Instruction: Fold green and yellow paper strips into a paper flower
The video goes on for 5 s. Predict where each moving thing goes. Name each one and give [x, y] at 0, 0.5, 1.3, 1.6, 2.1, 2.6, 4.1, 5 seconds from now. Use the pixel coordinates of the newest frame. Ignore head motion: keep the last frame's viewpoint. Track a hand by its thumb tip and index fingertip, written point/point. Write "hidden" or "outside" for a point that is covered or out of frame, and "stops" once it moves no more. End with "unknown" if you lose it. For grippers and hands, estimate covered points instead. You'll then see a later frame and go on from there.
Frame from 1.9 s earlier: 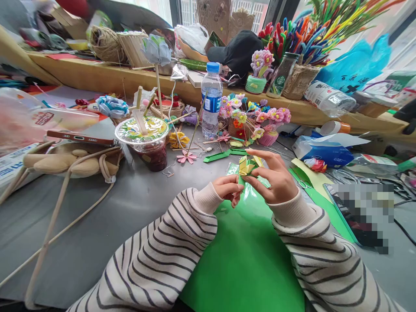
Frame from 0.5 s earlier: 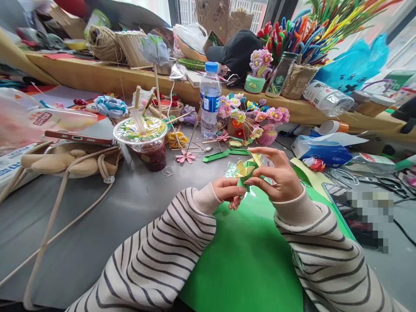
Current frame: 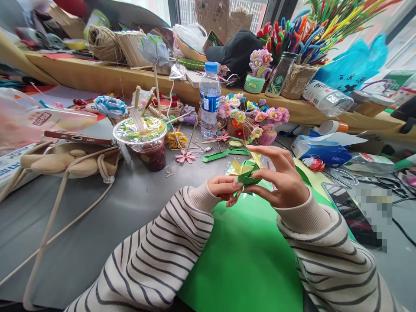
green and yellow folded paper flower: [245, 172] [241, 172] [242, 171] [242, 174] [242, 170] [236, 171] [236, 170] [238, 174]
left hand: [245, 184]/[237, 194] [242, 188]/[233, 196] [246, 188]/[240, 171] [245, 191]/[239, 167] [240, 182]/[237, 158] [241, 183]/[237, 161] [240, 179]/[230, 154] [245, 184]/[231, 154]
right hand: [246, 189]/[252, 183] [248, 185]/[250, 180] [248, 185]/[247, 173] [246, 187]/[247, 178] [249, 182]/[248, 170] [245, 178]/[247, 157] [248, 175]/[245, 162] [249, 178]/[251, 175]

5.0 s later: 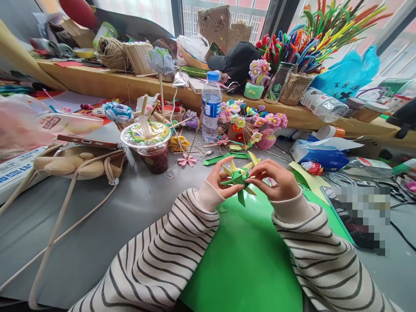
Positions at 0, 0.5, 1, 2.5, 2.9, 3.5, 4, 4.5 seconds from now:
green and yellow folded paper flower: [238, 177] [237, 177] [236, 175] [239, 169] [238, 167] [237, 170] stops
left hand: [245, 187]/[232, 158] [246, 186]/[231, 158] [245, 187]/[231, 159] [240, 184]/[230, 156] [237, 179]/[222, 164] [240, 183]/[227, 169] stops
right hand: [249, 180]/[251, 178] [248, 176]/[250, 178] [249, 178]/[250, 176] [251, 172]/[250, 178] [254, 172]/[256, 172] [245, 177]/[246, 169] [249, 179]/[244, 169] [249, 181]/[243, 170]

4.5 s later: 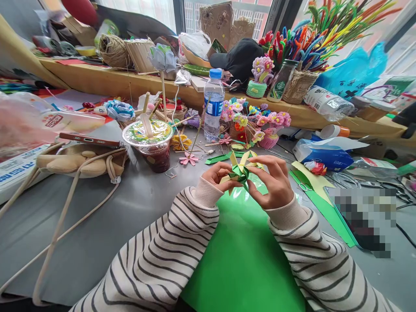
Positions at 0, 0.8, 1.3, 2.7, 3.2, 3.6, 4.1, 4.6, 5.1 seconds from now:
green and yellow folded paper flower: [240, 172] [239, 172] [242, 180] [238, 161] [235, 163] [235, 161] [233, 165] stops
left hand: [242, 186]/[232, 171] [242, 184]/[237, 164] [240, 193]/[241, 173] [239, 182]/[233, 154] [233, 173]/[227, 157] [237, 174]/[229, 165] [237, 175]/[236, 177] [239, 173]/[236, 180] [239, 174]/[230, 170]
right hand: [252, 180]/[246, 169] [247, 183]/[244, 168] [246, 189]/[250, 183] [248, 176]/[251, 173] [243, 180]/[242, 176] [244, 179]/[245, 176] [242, 188]/[250, 180] [245, 181]/[250, 175] [246, 179]/[251, 173]

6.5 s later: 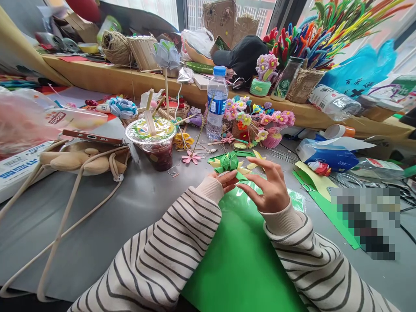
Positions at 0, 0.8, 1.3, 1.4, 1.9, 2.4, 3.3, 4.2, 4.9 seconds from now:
right hand: [241, 185]/[243, 178] [243, 183]/[241, 179] [245, 180]/[240, 177] [246, 180]/[241, 176] [247, 181]/[245, 176] [247, 181]/[241, 175] [244, 183]/[242, 176] [244, 186]/[241, 177] [249, 183]/[244, 172]

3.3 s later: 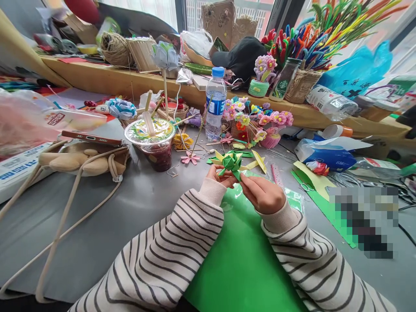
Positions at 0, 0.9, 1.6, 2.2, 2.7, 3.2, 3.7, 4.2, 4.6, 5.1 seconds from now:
green and yellow folded paper flower: [231, 163] [235, 162] [236, 162] [235, 164] [234, 162] [241, 174] stops
left hand: [243, 178]/[224, 169] [243, 178]/[230, 169] [245, 178]/[231, 171] [244, 181]/[232, 171] [240, 178]/[220, 166] [246, 179]/[246, 180] [237, 174]/[237, 174] [238, 176]/[239, 175] [238, 176]/[242, 174] [240, 184]/[245, 186]
right hand: [242, 183]/[241, 176] [243, 186]/[240, 176] [248, 182]/[243, 172] [243, 186]/[239, 177] [247, 181]/[242, 172] [250, 184]/[248, 173] [251, 177]/[248, 177] [248, 178]/[244, 176] [249, 178]/[246, 176] [250, 191]/[247, 187]

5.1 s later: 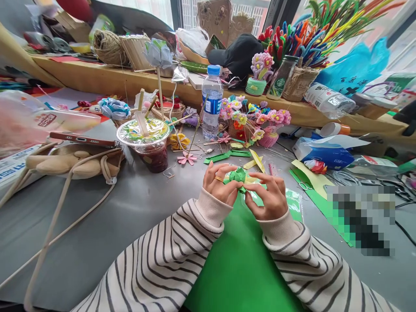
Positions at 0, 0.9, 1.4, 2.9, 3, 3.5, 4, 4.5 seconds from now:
left hand: [237, 185]/[242, 187] [239, 190]/[243, 190] [239, 189]/[242, 189] [239, 185]/[235, 196] [243, 187]/[240, 201] [243, 189]/[240, 189] [246, 189]/[237, 188] [248, 191]/[236, 193]

